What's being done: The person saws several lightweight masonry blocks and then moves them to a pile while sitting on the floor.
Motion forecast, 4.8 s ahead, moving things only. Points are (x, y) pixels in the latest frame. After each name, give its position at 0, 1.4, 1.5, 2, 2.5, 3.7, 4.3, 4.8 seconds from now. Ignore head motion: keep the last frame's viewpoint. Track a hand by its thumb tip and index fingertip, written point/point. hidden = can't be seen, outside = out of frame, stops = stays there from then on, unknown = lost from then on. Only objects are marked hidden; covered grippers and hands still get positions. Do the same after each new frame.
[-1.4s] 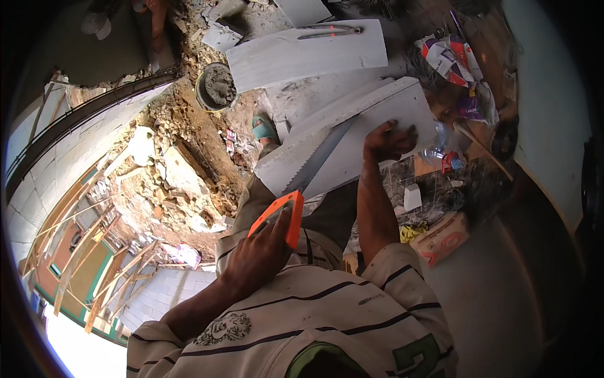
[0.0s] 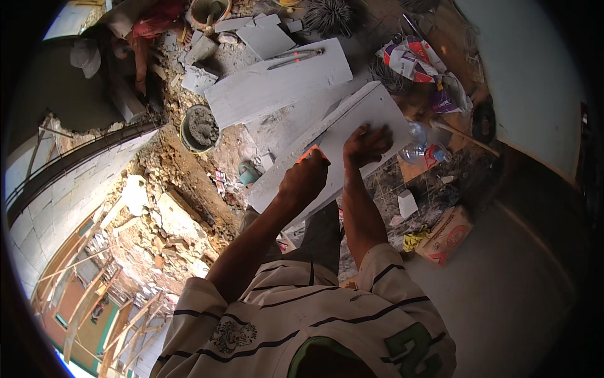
hand saw with orange handle: (312, 153) (284, 193) (301, 161) (296, 161) (288, 169) (281, 184) (258, 221) (260, 215)
left hand: (323, 165)/(312, 159) (286, 223)/(282, 196) (305, 180)/(300, 164) (300, 186)/(295, 164) (292, 196)/(288, 170) (282, 211)/(279, 185) (260, 257)/(256, 229) (261, 256)/(255, 226)
right hand: (364, 125)/(387, 127) (351, 144)/(373, 154) (345, 142)/(367, 150) (347, 142)/(369, 151) (348, 144)/(369, 152) (354, 143)/(375, 151) stops

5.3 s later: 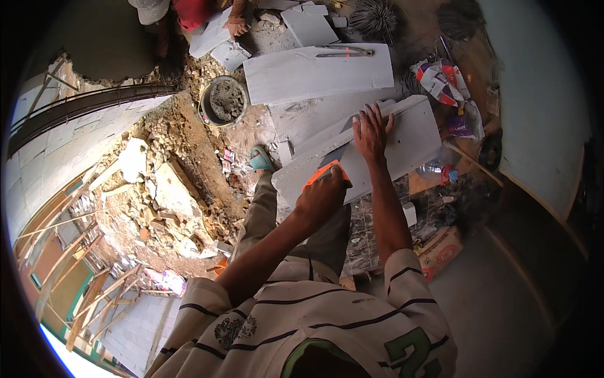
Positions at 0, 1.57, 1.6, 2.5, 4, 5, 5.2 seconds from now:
hand saw with orange handle: (332, 163) (306, 186) (299, 197) (310, 181) (289, 200) stops
left hand: (340, 187)/(334, 175) (307, 215)/(302, 202) (299, 226)/(294, 212) (309, 206)/(307, 184) (284, 236)/(285, 207) (285, 236)/(283, 207) (285, 241)/(284, 211)
right hand: (362, 117)/(370, 108) (357, 122)/(363, 124) (358, 122)/(364, 124) (355, 118)/(361, 121) (355, 119)/(361, 124) stops

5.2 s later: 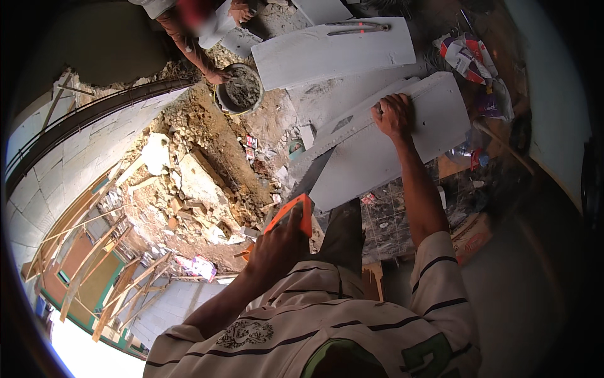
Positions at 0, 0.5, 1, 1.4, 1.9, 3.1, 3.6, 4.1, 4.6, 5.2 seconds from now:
hand saw with orange handle: (301, 193) (293, 197) (296, 192) (279, 215) (278, 215) (297, 177) (295, 180) (285, 189) (250, 215) (260, 247)
white lightweight masonry block: (385, 140) (379, 141) (383, 141) (381, 141) (382, 143) (370, 142) (374, 146) (375, 146) (381, 150) (383, 144)
thin white masonry offcut strip: hidden hidden hidden hidden hidden hidden hidden (373, 109) (390, 103) (390, 101)
left hand: (299, 235)/(297, 204) (291, 242)/(284, 216) (289, 234)/(287, 209) (277, 258)/(275, 228) (274, 250)/(275, 220) (301, 193)/(296, 179) (297, 199)/(292, 187) (287, 213)/(285, 195) (252, 239)/(248, 231) (265, 251)/(264, 258)

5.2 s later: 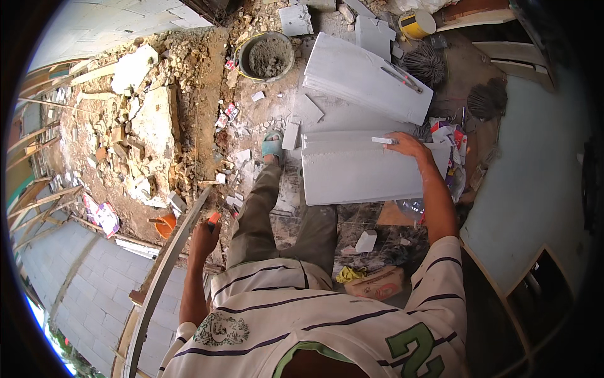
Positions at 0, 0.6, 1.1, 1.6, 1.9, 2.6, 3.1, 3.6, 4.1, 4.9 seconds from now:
hand saw with orange handle: (214, 216) (224, 195) (269, 170) (317, 158) (341, 145) (269, 154) (282, 136) (259, 136) (294, 143) (292, 138)
white lightweight masonry block: (371, 172) (371, 172) (372, 166) (377, 167) (373, 163) (373, 158) (370, 157) (373, 156) (384, 177) (434, 211)
thin white masonry offcut strip: (394, 142) (363, 116) (371, 126) stops
left hand: (220, 223)/(212, 231) (225, 208)/(216, 214) (252, 188)/(260, 171) (292, 168)/(307, 153) (323, 152)/(327, 141) (236, 167)/(246, 154) (264, 147)/(265, 141) (240, 144)/(233, 138) (271, 153)/(269, 149) (269, 154)/(255, 157)
right hand: (385, 147)/(386, 135) (348, 132)/(363, 112) (354, 192)/(367, 188) (326, 194)/(346, 193) (316, 186)/(337, 189) (314, 182)/(338, 184) (308, 177)/(300, 178) (315, 190)/(317, 182) (343, 223)/(337, 212) (437, 258)/(427, 242)

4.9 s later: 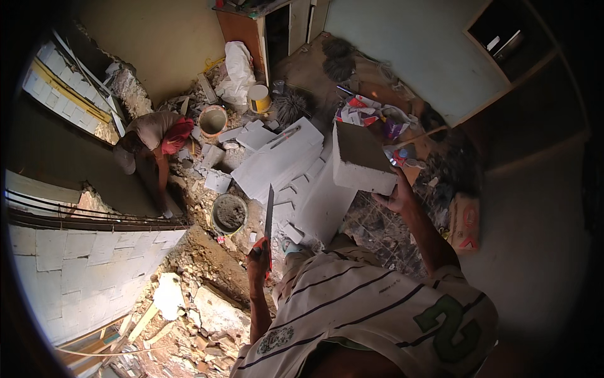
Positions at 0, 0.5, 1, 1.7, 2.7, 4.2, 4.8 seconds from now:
hand saw with orange handle: (268, 227) (272, 219) (288, 206) (315, 204) (284, 224) (293, 245) (283, 238)
white lightweight masonry block: (361, 159) (363, 154) (363, 155) (364, 155) (339, 187) (336, 189) (343, 192)
left hand: (267, 243)/(266, 253) (270, 236)/(270, 243) (284, 229)/(284, 234) (308, 249)/(304, 228) (285, 247)/(286, 253) (304, 252)/(305, 259) (298, 244)/(299, 253)
right hand: (393, 167)/(382, 171) (395, 159)/(382, 163) (392, 162)/(379, 165) (395, 160)/(380, 164) (350, 242)/(342, 241) (361, 137)/(364, 140) (385, 149)/(383, 154)

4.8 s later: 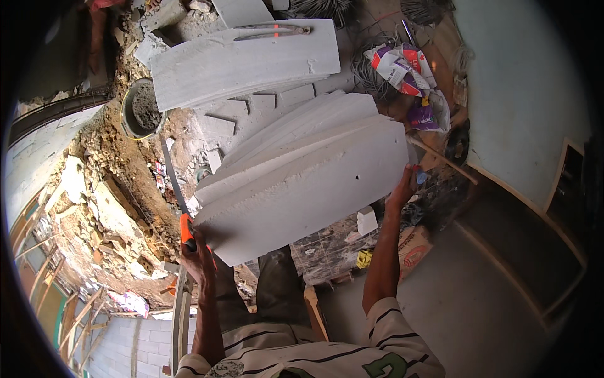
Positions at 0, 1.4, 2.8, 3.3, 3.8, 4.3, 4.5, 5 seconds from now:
hand saw with orange handle: (181, 203) (206, 229) (227, 231) (229, 232) (228, 234) (221, 233) (225, 233) (220, 235)
left hand: (197, 230)/(196, 235) (213, 238)/(209, 232) (228, 237)/(230, 236) (244, 244)/(234, 236) (243, 239)/(236, 236) (242, 239)/(238, 238) (242, 243)/(241, 243) (230, 250)/(232, 247)
right hand: (411, 164)/(402, 164) (423, 175)/(411, 161) (424, 162)/(414, 155) (421, 154)/(410, 145) (427, 148)/(414, 142) (425, 156)/(416, 145) (424, 158)/(414, 145) (426, 170)/(417, 164)

